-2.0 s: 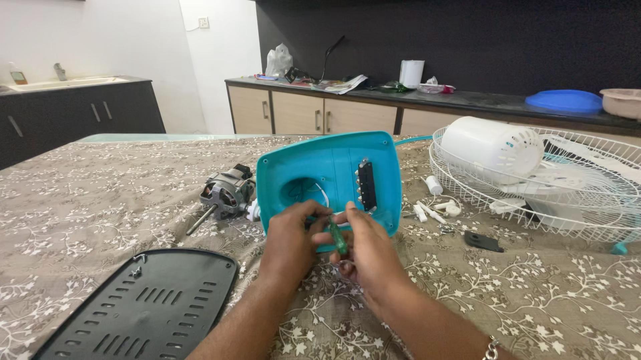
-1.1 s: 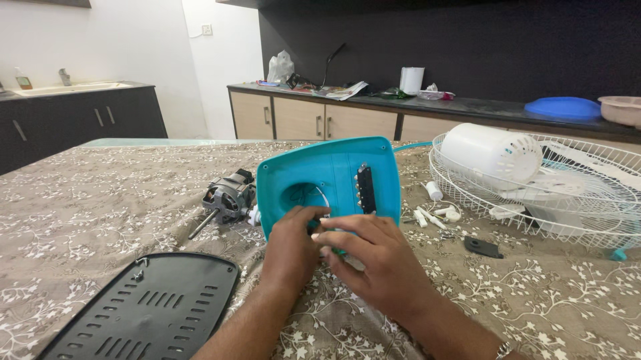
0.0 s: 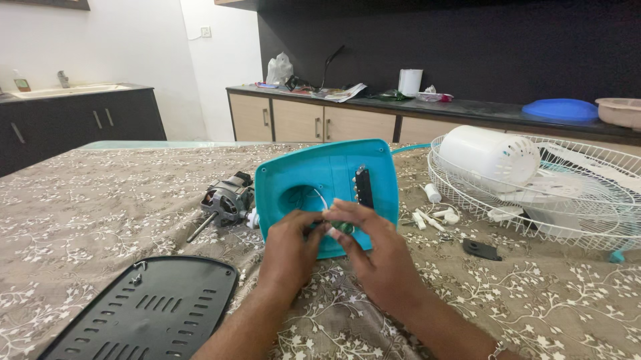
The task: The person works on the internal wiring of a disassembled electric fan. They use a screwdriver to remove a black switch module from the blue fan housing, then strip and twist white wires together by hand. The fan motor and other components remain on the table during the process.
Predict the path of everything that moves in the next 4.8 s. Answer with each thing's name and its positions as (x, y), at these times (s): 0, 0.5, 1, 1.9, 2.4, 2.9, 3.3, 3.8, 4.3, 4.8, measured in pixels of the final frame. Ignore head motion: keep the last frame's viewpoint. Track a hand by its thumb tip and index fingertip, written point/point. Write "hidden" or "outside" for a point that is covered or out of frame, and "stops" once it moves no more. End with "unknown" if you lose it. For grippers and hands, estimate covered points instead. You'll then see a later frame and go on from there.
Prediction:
green-handled screwdriver: (340, 227) (355, 239) (352, 240) (367, 226) (337, 258) (339, 256) (338, 251) (331, 258) (331, 256) (326, 262)
right hand: (339, 236)/(338, 206) (342, 238)/(350, 199) (345, 249)/(347, 227) (356, 225)/(356, 227) (340, 243)/(328, 246) (343, 243)/(327, 251) (346, 239)/(325, 244) (339, 243)/(317, 247) (336, 241)/(318, 245) (327, 246)/(314, 243)

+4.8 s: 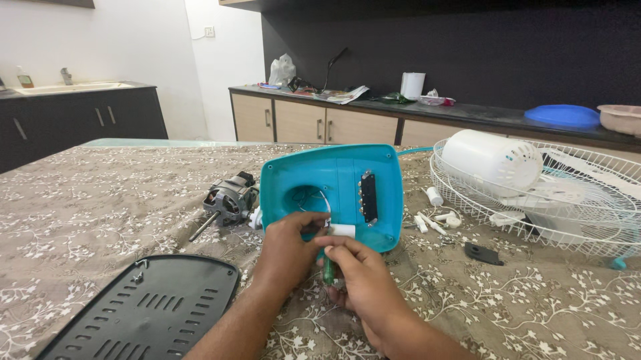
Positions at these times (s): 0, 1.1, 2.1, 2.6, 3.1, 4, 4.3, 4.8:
green-handled screwdriver: (329, 263) (348, 222) (352, 221) (349, 230) (358, 229) (394, 200) (389, 201) (370, 223)
white cylindrical capacitor: (343, 231) (340, 234) (334, 237) (328, 245) (333, 242) (327, 263) stops
left hand: (326, 232)/(326, 213) (326, 227)/(328, 222) (209, 290)/(202, 286) (224, 282)/(227, 267) (278, 250)/(271, 230) (300, 230)/(291, 208) (351, 170)/(356, 146) (351, 145)/(375, 140)
right hand: (330, 247)/(317, 244) (338, 250)/(353, 235) (332, 243)/(347, 231) (327, 252)/(343, 239) (333, 253)/(359, 248) (388, 208)/(379, 209) (387, 204)/(371, 198) (379, 209)/(364, 212)

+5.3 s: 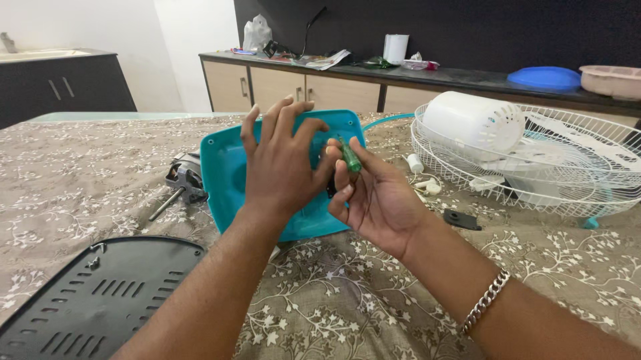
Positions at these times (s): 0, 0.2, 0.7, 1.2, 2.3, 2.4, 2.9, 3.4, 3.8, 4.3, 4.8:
green-handled screwdriver: (348, 153) (341, 171) (350, 173) (355, 165) (346, 155) (349, 157) (348, 153) (347, 149) (355, 143) (345, 145) (347, 143)
left hand: (332, 147)/(323, 131) (329, 159)/(327, 138) (331, 153)/(324, 130) (331, 151)/(328, 136) (332, 155)/(331, 145) (333, 152)/(333, 144) (328, 153)/(325, 127) (336, 153)/(324, 133) (339, 156)/(329, 139) (339, 153)/(329, 137) (335, 152)/(331, 132)
right hand: (357, 141)/(336, 147) (345, 151)/(329, 163) (348, 155)/(336, 163) (351, 148)/(333, 148) (332, 167)/(343, 141) (331, 163)/(336, 145) (334, 174)/(328, 153) (349, 163)/(347, 140) (357, 163)/(359, 124) (343, 161)/(338, 133) (346, 154)/(335, 142)

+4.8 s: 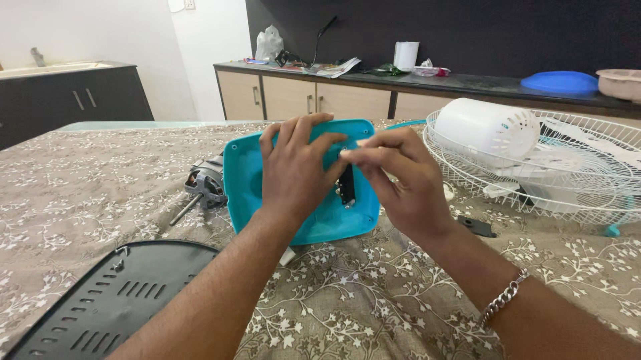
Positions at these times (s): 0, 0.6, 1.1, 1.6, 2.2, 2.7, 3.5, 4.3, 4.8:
green-handled screwdriver: (357, 151) (359, 150) (355, 149) (396, 141) (381, 151) (367, 169) (364, 175) (308, 205) (391, 155)
small metal screw: hidden hidden hidden hidden (339, 154) (337, 156) (344, 134) (243, 235) (188, 291)
left hand: (345, 160)/(341, 141) (345, 158)/(342, 144) (340, 161)/(343, 145) (347, 159)/(342, 151) (338, 156)/(348, 160) (337, 163)/(335, 152) (344, 145)/(340, 132) (210, 275)/(205, 267) (262, 190)/(257, 192)
right hand: (356, 161)/(346, 150) (365, 165)/(358, 145) (357, 164)/(349, 141) (385, 142)/(388, 136) (372, 156)/(371, 151) (355, 174)/(359, 172) (348, 178)/(357, 171) (293, 216)/(302, 219) (396, 147)/(389, 158)

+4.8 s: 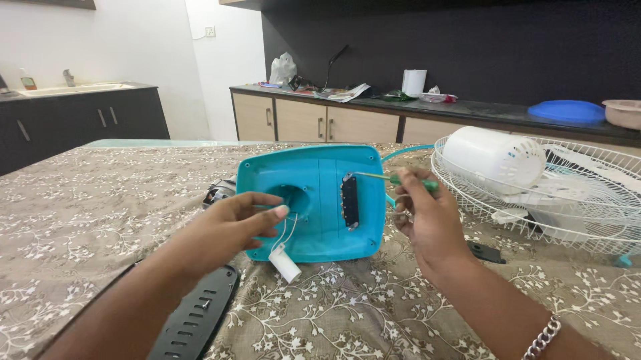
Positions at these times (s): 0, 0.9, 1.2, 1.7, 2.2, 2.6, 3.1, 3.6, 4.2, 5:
green-handled screwdriver: (401, 180) (383, 247) (367, 257) (364, 262) (368, 260) (367, 259) (372, 259) (373, 258) (377, 255) (382, 255)
left hand: (281, 210)/(275, 211) (344, 227)/(344, 210) (342, 229)/(344, 212) (348, 234)/(348, 215) (352, 237)/(347, 214) (352, 238)/(346, 213) (354, 237)/(345, 215) (351, 239)/(344, 215) (350, 240)/(347, 214) (354, 245)/(336, 217)
right hand: (405, 174)/(399, 183) (384, 233)/(370, 247) (373, 244)/(350, 254) (372, 250)/(355, 257) (373, 247)/(360, 255) (373, 248)/(359, 254) (375, 246)/(362, 254) (377, 248)/(363, 253) (373, 240)/(365, 247) (370, 234)/(365, 248)

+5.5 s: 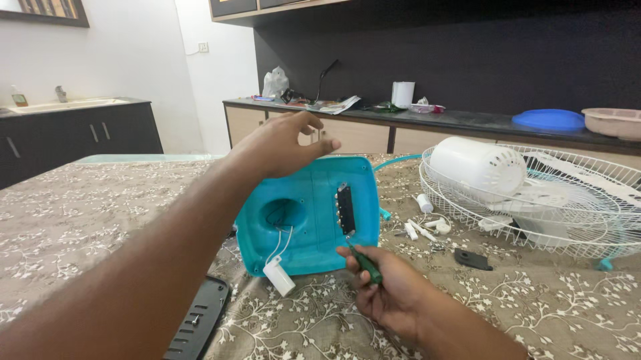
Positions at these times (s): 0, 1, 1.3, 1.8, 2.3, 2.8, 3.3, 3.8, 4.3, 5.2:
green-handled screwdriver: (362, 260) (368, 256) (375, 259) (370, 258) (351, 238) (371, 254) (356, 240) (354, 237) (374, 230) (363, 233)
left hand: (341, 143)/(318, 125) (346, 149)/(316, 167) (345, 149)/(315, 166) stops
right hand: (358, 247)/(342, 251) (364, 242)/(348, 241) (363, 241)/(346, 240) (358, 245)/(345, 252) (365, 248)/(376, 252) (360, 239)/(354, 258) (357, 249)/(371, 252) (367, 243)/(368, 247) (349, 235)/(367, 249) (343, 230)/(352, 247)

